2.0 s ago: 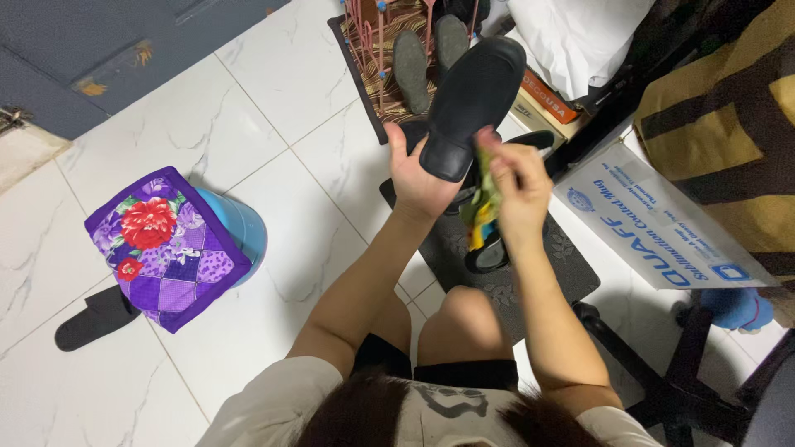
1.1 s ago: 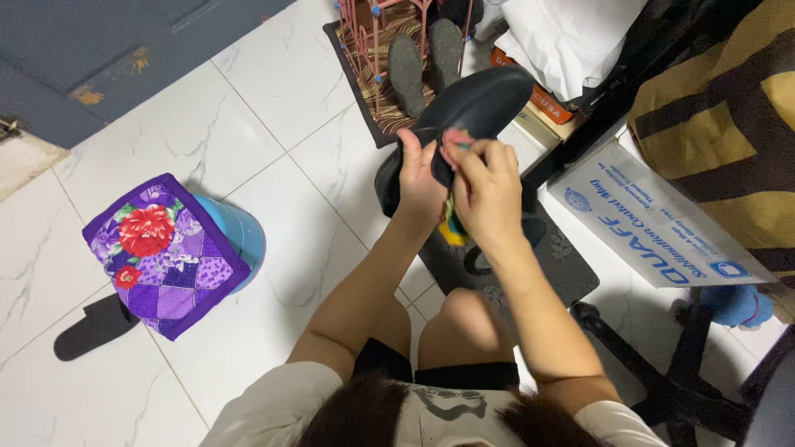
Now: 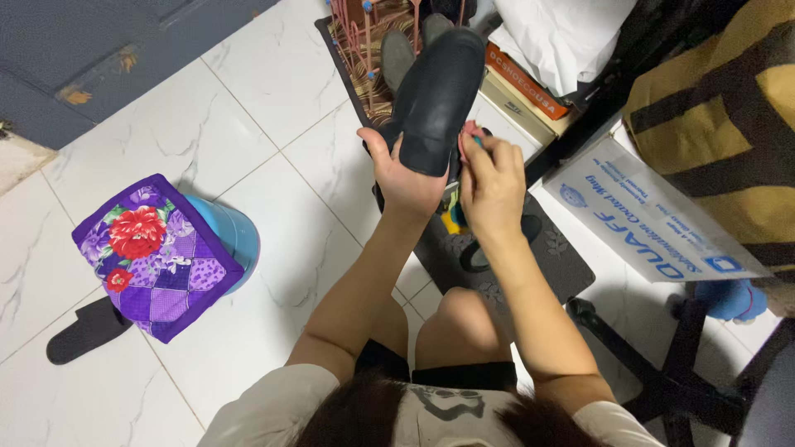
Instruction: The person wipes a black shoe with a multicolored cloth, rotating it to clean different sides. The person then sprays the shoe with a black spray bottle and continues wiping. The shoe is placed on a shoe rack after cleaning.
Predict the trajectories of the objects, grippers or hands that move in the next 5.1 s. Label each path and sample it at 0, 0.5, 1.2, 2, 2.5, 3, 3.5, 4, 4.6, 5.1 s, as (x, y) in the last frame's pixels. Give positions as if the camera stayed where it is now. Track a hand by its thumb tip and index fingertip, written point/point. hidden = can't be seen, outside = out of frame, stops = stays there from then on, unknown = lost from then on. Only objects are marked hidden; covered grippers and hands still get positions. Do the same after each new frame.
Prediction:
black leather loafer: (434, 109) (432, 121) (432, 142) (433, 146) (438, 147) (447, 139) (442, 144) (448, 145) (446, 154) (457, 154)
multicolored cloth: (455, 209) (449, 235) (451, 214) (535, 223) (476, 205) (558, 194) (488, 237) (502, 240) (496, 232) (492, 227)
left hand: (359, 129)/(435, 106) (359, 144)/(435, 130) (396, 158)/(452, 144) (401, 153)/(448, 145) (431, 162)/(460, 158) (413, 145)/(460, 144) (438, 166)/(456, 157) (430, 166)/(453, 160) (438, 157)/(466, 162) (464, 166)/(475, 165)
right hand: (468, 160)/(465, 138) (453, 209)/(448, 185) (460, 165)/(457, 142) (543, 183)/(542, 163) (466, 175)/(465, 153) (560, 158)/(566, 120) (455, 210)/(462, 181) (477, 203)/(481, 190) (472, 186)/(471, 180) (470, 182)/(482, 176)

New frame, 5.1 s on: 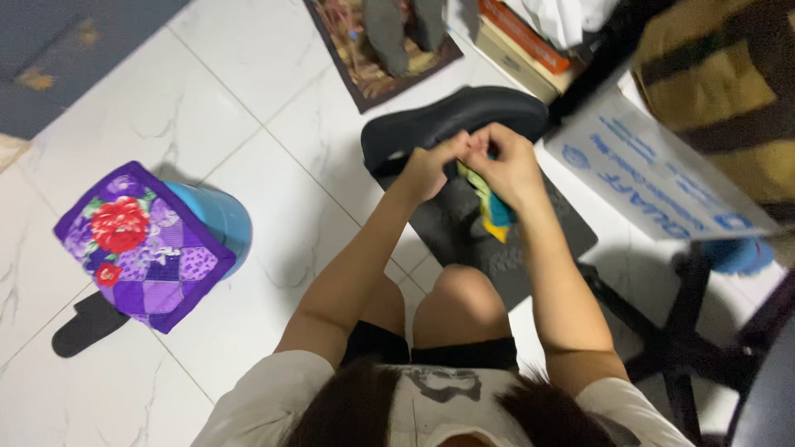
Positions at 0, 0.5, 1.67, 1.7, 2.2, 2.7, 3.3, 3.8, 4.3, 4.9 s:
black leather loafer: (450, 125) (480, 167) (506, 166) (507, 164) (495, 130) stops
multicolored cloth: (488, 201) (499, 268) (491, 264) (492, 264) (462, 215) (415, 135) (405, 78) (438, 62) (439, 72) (438, 23)
black shoe with gray sole: (385, 35) (385, 35) (385, 35) (385, 35) (385, 35) (385, 35) (385, 35) (400, 46) (410, 52) (427, 52)
left hand: (458, 139)/(469, 137) (456, 163)/(461, 166) (502, 173)/(503, 175) (503, 174)/(502, 176) (482, 195)/(471, 187) (405, 104)/(394, 106) (393, 76)/(388, 68) (385, 66)/(385, 64) (374, 72)/(373, 68) (392, 20)/(389, 29)
right hand: (465, 154)/(477, 148) (492, 226)/(507, 245) (492, 226)/(499, 232) (493, 225)/(499, 231) (478, 183)/(464, 190) (404, 105)/(404, 92) (403, 46)/(393, 40) (377, 43)/outside (393, 42)/(426, 13) (426, 13)/outside

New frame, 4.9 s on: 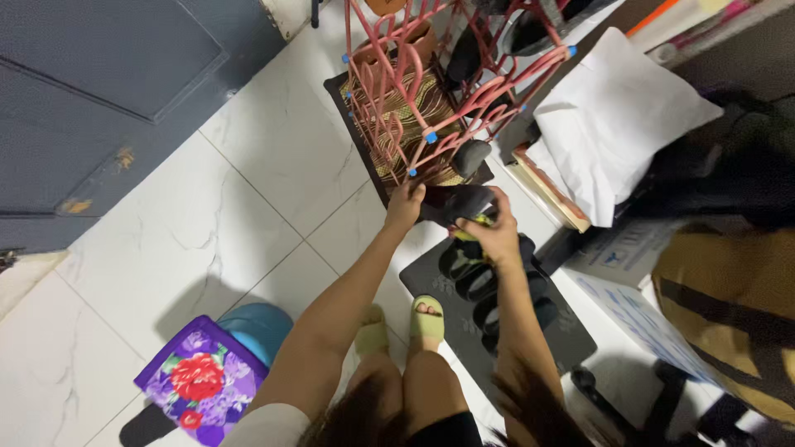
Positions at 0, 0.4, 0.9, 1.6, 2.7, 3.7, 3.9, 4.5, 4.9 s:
multicolored cloth: (470, 228) (541, 198) outside outside outside outside outside outside hidden
black shoe with gray sole: (452, 204) (484, 160) outside outside outside outside outside outside outside
left hand: (423, 185)/(419, 183) (453, 149)/(460, 161) outside outside outside outside outside outside unknown
right hand: (460, 221)/(484, 188) (515, 197)/(528, 114) outside outside outside outside outside outside unknown

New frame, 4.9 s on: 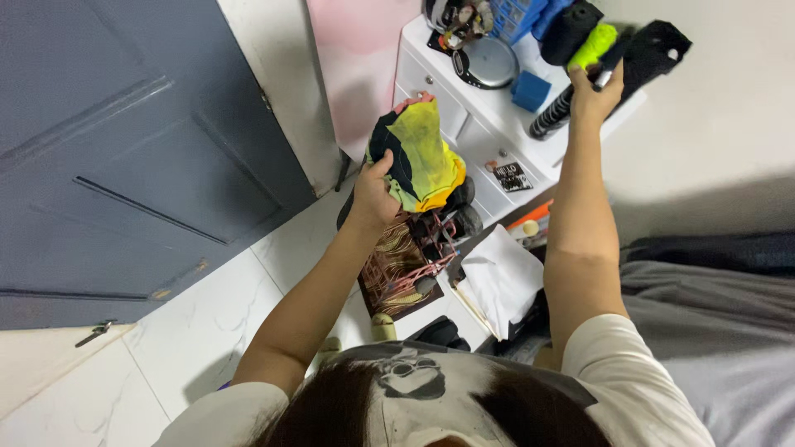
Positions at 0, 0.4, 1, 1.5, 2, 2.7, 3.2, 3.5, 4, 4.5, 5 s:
multicolored cloth: (417, 154) (412, 150) (400, 183) (421, 170) (394, 171) (417, 158) (384, 162) (384, 150) (358, 177) (350, 188) (358, 196)
black shoe with gray sole: (349, 206) (344, 207) (319, 213) (325, 176) (315, 192) (344, 174) (335, 185) (327, 196) (310, 217) (287, 230) (312, 210)
black striped spray bottle: (571, 99) (561, 101) (544, 119) stops
left hand: (393, 153)/(407, 142) (381, 146)/(389, 132) (374, 174)/(383, 166) (341, 202)/(323, 212) (363, 222)/(344, 215) (361, 184)/(372, 182) (386, 203)/(386, 198) (388, 206)/(379, 190) (381, 213)/(383, 189) (354, 212)/(353, 171) (373, 203)/(375, 192)
right hand: (573, 63)/(605, 45) (559, 74)/(594, 63) (421, 191)/(417, 175) (408, 182)/(431, 153) (383, 173)/(397, 160) (412, 150)/(427, 127) (374, 169)/(382, 154) (369, 153)/(381, 139) (354, 188)/(361, 175) (346, 200)/(347, 185) (349, 211)/(348, 192)

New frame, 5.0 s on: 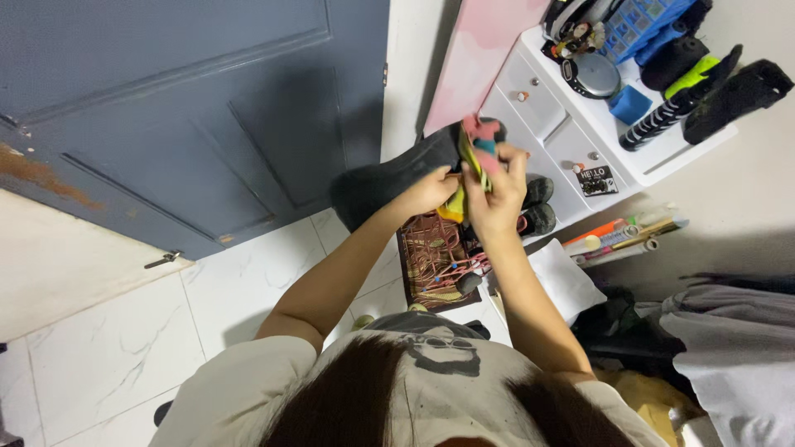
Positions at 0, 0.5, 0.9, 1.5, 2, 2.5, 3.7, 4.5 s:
multicolored cloth: (477, 155) (463, 152) (466, 161) (458, 156) (467, 132) (474, 150) (470, 151) (475, 158)
black shoe with gray sole: (404, 171) (407, 165) (419, 142) (411, 143) (416, 157) (420, 144) (406, 156) (401, 174)
left hand: (461, 175)/(464, 165) (454, 191)/(463, 179) (443, 177)/(458, 177) (446, 177)/(472, 143) (456, 177)/(457, 165) (451, 176)/(448, 176) (465, 185)/(467, 164) (470, 190)/(476, 141)
right hand: (463, 168)/(471, 149) (460, 167)/(462, 150) (462, 176)/(460, 153) (454, 174)/(453, 153) (460, 144)/(467, 125) (469, 162)/(475, 141) (462, 160)/(465, 146) (471, 165)/(468, 144)

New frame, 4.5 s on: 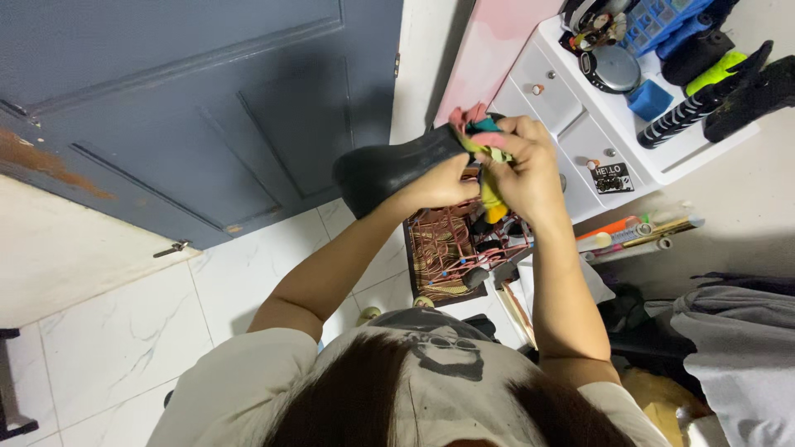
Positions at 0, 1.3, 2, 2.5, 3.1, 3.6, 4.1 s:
multicolored cloth: (484, 149) (451, 155) (447, 151) (451, 144) (501, 128) (530, 136) (478, 151)
black shoe with gray sole: (407, 165) (400, 172) (400, 173) (406, 174) (420, 168) (426, 158) (437, 147)
left hand: (478, 182)/(486, 132) (480, 194)/(478, 178) (470, 190)/(479, 160) (479, 187)/(483, 149) (470, 188)/(473, 163) (464, 190)/(464, 187) (462, 185)/(497, 148)
right hand: (480, 157)/(477, 134) (475, 177)/(452, 159) (465, 172)/(451, 158) (462, 168)/(450, 155) (508, 150)/(493, 128) (525, 137)/(531, 122) (480, 187)/(481, 149)

